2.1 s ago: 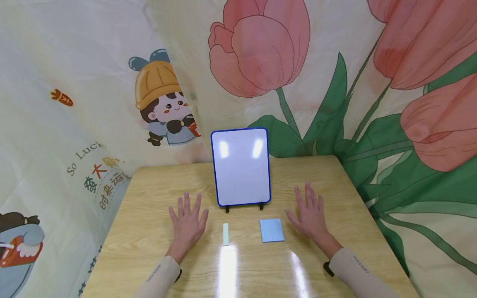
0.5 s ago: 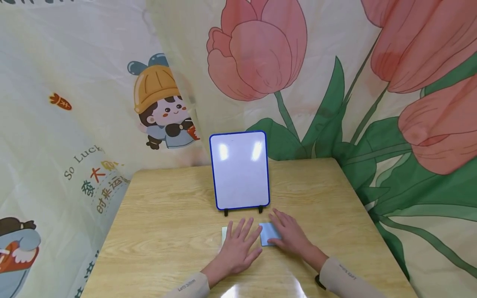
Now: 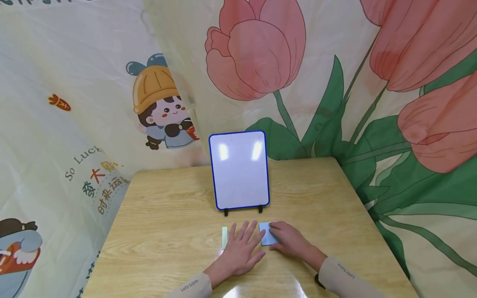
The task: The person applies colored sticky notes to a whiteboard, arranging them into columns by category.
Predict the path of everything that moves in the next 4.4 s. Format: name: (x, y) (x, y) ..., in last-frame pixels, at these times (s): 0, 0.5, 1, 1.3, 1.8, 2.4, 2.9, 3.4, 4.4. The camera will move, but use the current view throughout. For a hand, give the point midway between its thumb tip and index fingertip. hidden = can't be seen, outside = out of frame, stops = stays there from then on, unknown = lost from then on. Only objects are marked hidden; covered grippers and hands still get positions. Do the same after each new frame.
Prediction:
square light blue sticky note: (268, 233) (267, 233) (267, 229) (267, 229) (268, 228) (270, 226) (270, 222) (270, 219) (273, 213)
left hand: (263, 243) (263, 246) (264, 250) (267, 253) stops
right hand: (268, 239) (269, 240) (270, 235) (269, 230) (269, 229) (274, 226) (272, 219) (273, 216) (278, 209)

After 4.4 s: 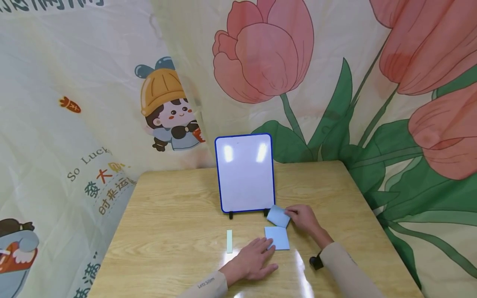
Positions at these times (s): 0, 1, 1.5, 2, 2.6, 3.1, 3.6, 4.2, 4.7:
square light blue sticky note: (279, 217) (287, 205) (277, 192) (260, 176) (242, 162) (231, 150) (227, 151) (228, 156) (229, 159)
left hand: (275, 258) (275, 255) (276, 254) (275, 250) (270, 242) (217, 184) (204, 150) (210, 148) (216, 144)
right hand: (284, 212) (294, 204) (284, 192) (266, 176) (247, 161) (238, 152) (234, 153) (234, 161) (233, 166)

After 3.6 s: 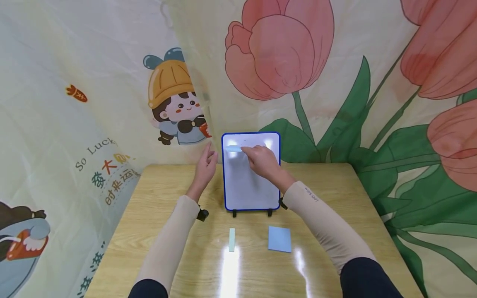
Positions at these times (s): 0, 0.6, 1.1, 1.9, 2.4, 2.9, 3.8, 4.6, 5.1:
square light blue sticky note: (235, 149) (236, 154) (236, 157) stops
left hand: (211, 147) (217, 144) (223, 141) stops
right hand: (241, 152) (241, 160) (240, 164) (240, 164) (231, 164) (228, 163) unknown

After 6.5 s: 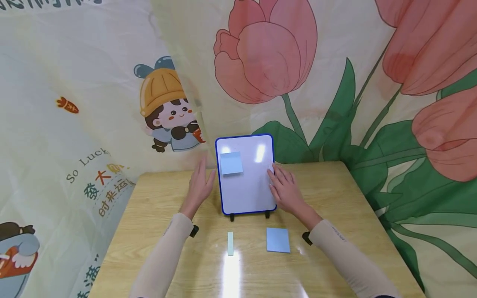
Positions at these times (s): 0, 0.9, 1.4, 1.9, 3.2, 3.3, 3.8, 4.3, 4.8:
left hand: (207, 163) (198, 207) (197, 212) unknown
right hand: (267, 179) (309, 204) (308, 211) (304, 212) (273, 243) (272, 246) (273, 248) (276, 243) (276, 238)

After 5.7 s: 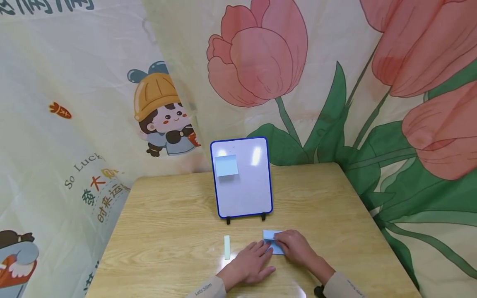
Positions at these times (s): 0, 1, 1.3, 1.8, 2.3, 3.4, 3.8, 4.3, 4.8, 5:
square light blue sticky note: (271, 236) (273, 235) (273, 235) (274, 230) (275, 228) (280, 219) (289, 211) (284, 210) (271, 204) (264, 201)
right hand: (273, 241) (278, 236) (279, 235) (279, 229) (279, 226) (287, 216) (295, 212) (289, 209) (276, 203) (270, 199)

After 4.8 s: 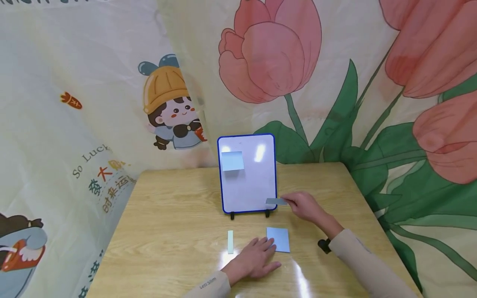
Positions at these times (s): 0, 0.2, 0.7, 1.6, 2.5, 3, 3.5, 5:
square light blue sticky note: (277, 201) (270, 198) (259, 190) (244, 186) (232, 179) (232, 181) (232, 185) (234, 190)
left hand: (278, 257) (278, 256) (273, 254) (213, 171) (218, 171) stops
right hand: (282, 200) (276, 196) (264, 188) (248, 184) (237, 181) (238, 184) (237, 189) (233, 198)

